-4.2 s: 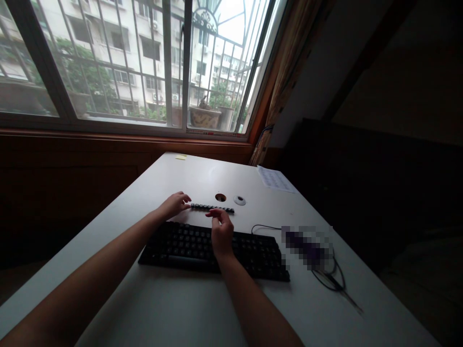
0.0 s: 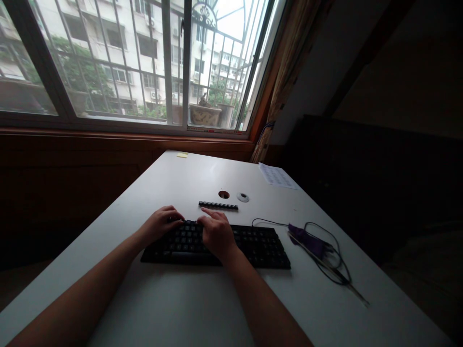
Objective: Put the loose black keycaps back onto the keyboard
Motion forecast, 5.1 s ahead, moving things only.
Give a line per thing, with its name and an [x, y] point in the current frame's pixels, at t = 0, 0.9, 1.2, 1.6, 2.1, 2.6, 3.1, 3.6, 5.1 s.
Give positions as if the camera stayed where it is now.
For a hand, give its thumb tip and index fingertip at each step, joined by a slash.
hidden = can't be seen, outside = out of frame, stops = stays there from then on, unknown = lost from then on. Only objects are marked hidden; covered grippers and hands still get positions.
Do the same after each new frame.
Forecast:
black keycap: [201, 203] [201, 203] [201, 203] [201, 203] [201, 203] [201, 203] [201, 203] [203, 219] [203, 220]
left hand: [183, 222]/[185, 222] [176, 209]/[176, 211] [164, 210]/[164, 212] [162, 218]/[163, 218] stops
right hand: [207, 226]/[197, 225] [207, 226]/[195, 222] [206, 225]/[195, 222] [207, 226]/[196, 221] [210, 215]/[202, 211] [203, 203]/[200, 199] [202, 204]/[198, 202] [206, 220]/[202, 219] [205, 223]/[200, 222]

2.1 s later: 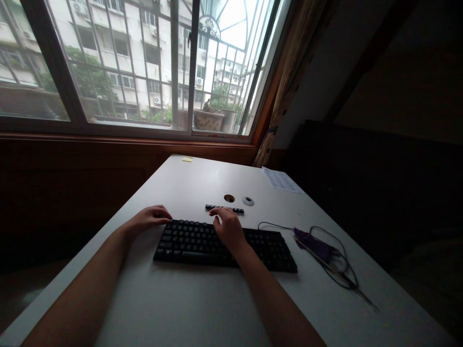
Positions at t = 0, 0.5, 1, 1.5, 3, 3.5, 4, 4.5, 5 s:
black keycap: [208, 207] [208, 207] [207, 206] [210, 222] stops
right hand: [218, 218]/[209, 214] [209, 207]/[207, 202] [208, 208]/[205, 206] [213, 224]/[210, 222] [213, 226]/[208, 225] stops

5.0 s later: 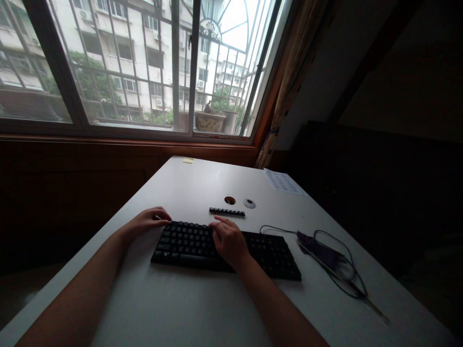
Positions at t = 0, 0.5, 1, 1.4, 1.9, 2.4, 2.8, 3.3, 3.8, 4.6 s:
black keycap: [211, 210] [211, 210] [211, 210] [211, 210] [211, 210] [212, 210] [207, 209] [215, 224] stops
right hand: [216, 230]/[208, 227] [216, 230]/[208, 227] [215, 231]/[208, 228] [220, 226]/[212, 221] [218, 210]/[215, 207] [212, 211]/[210, 206] [208, 211]/[205, 208] [217, 226]/[214, 218] [217, 229]/[214, 223] [218, 230]/[213, 223]

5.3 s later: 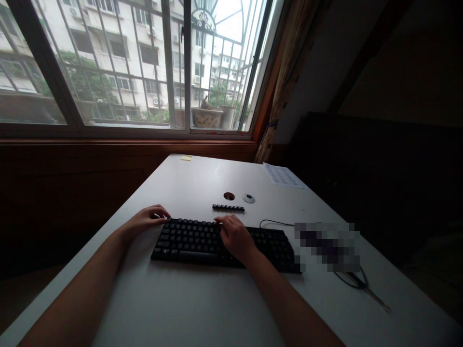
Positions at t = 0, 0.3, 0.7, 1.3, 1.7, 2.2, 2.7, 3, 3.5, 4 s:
right hand: [224, 228]/[214, 220] [223, 228]/[212, 216] [223, 228]/[212, 218] [223, 228]/[213, 218] [222, 227]/[213, 220] [221, 227]/[214, 222] [220, 228]/[214, 225] [218, 229]/[214, 225] stops

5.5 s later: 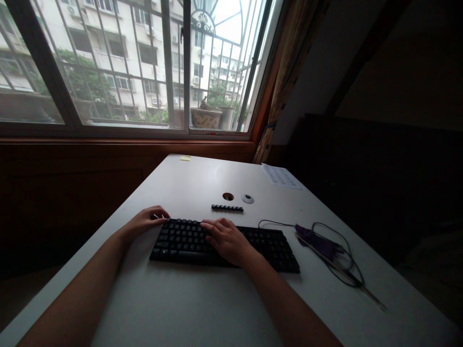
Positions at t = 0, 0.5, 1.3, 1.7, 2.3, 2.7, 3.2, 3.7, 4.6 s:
right hand: [207, 239]/[200, 225] [209, 237]/[202, 224] [213, 232]/[209, 218] [214, 231]/[209, 219] [216, 231]/[209, 221] [219, 230]/[210, 221] [222, 230]/[210, 219] [222, 227]/[213, 217] [217, 228]/[212, 224]

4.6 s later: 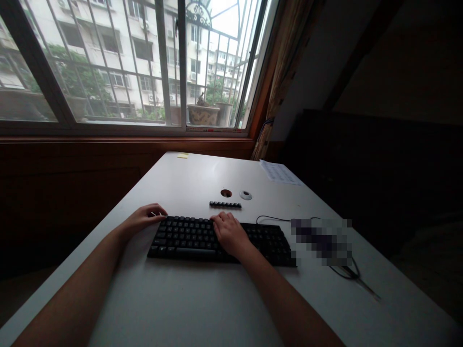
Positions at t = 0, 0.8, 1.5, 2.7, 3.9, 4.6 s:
black keycap: [211, 203] [211, 203] [211, 203] [216, 218] stops
right hand: [215, 224]/[210, 220] [208, 228]/[209, 219] [217, 205]/[212, 202] [220, 220]/[216, 213] [220, 222]/[213, 219] [219, 222]/[212, 218]

